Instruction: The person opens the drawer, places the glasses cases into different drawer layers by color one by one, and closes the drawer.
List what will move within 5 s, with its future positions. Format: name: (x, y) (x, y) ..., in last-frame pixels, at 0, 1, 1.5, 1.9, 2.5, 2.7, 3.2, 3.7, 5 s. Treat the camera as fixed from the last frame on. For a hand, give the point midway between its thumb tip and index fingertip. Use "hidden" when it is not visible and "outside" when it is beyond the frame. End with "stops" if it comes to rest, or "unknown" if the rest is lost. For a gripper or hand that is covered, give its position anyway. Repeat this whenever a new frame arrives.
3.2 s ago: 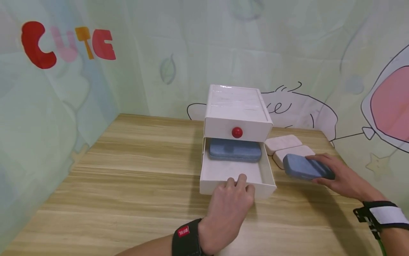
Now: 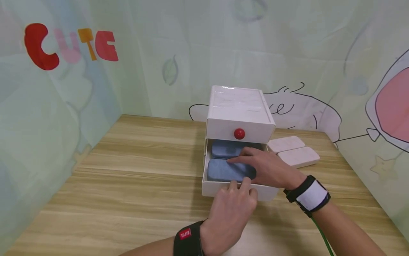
white drawer with red knob: (239, 178) (240, 177) (239, 172) (238, 169) (238, 165) (238, 164) (237, 160) (237, 157) (236, 154)
left hand: (237, 197) (238, 195) (237, 190) (236, 186) (234, 180) (233, 177) (232, 169) (232, 165) (227, 155)
right hand: (228, 173) (258, 122) (258, 122) stops

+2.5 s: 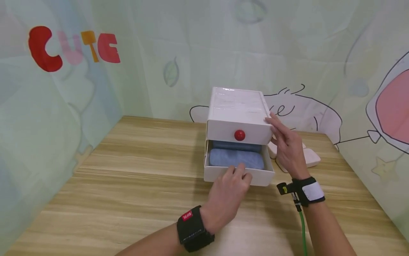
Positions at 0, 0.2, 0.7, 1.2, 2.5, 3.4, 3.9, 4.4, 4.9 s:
white drawer with red knob: (238, 166) (238, 165) (237, 161) (237, 158) (236, 155) (237, 150) stops
left hand: (234, 181) (233, 178) (232, 170) (233, 166) (228, 157) (227, 154) (226, 168) stops

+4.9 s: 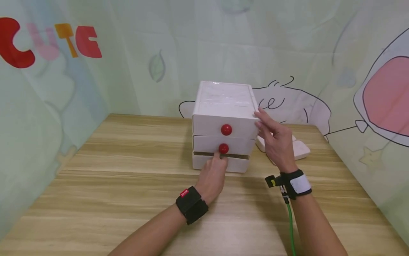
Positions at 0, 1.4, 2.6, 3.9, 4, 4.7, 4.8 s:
white drawer with red knob: (220, 163) (221, 167) (221, 172) (223, 177) (223, 177) (221, 180) (221, 181)
left hand: (214, 164) (214, 175) (216, 183) (219, 192) (218, 193) (216, 199) (216, 200)

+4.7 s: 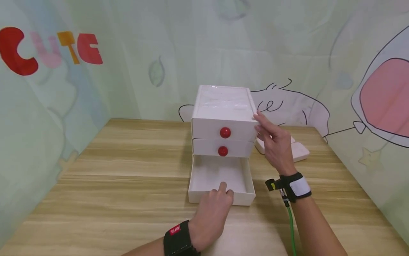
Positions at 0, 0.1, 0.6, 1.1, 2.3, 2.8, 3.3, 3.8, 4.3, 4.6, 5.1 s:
pale pink glasses case: (295, 152) (295, 152) (295, 152) (295, 152) (295, 152) (279, 155) (279, 155) (280, 157) stops
left hand: (216, 202) (216, 203) (217, 208) stops
right hand: (247, 123) (247, 122) (248, 121) (263, 129) (272, 149) (275, 155) (275, 156) (277, 156) stops

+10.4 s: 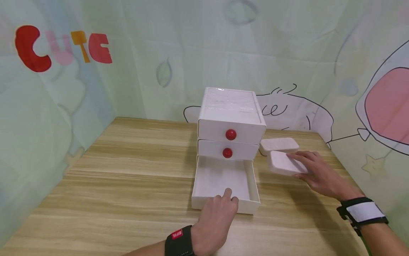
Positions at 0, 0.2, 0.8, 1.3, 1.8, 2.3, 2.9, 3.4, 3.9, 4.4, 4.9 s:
pale pink glasses case: (291, 164) (291, 163) (289, 163) (288, 164) (287, 165) (286, 165) (285, 166) (282, 166) (281, 167) stops
right hand: (281, 165) (281, 165) (280, 165) (280, 165) (279, 166) (277, 166) (276, 166) (273, 167) (271, 168) (270, 168) (268, 169)

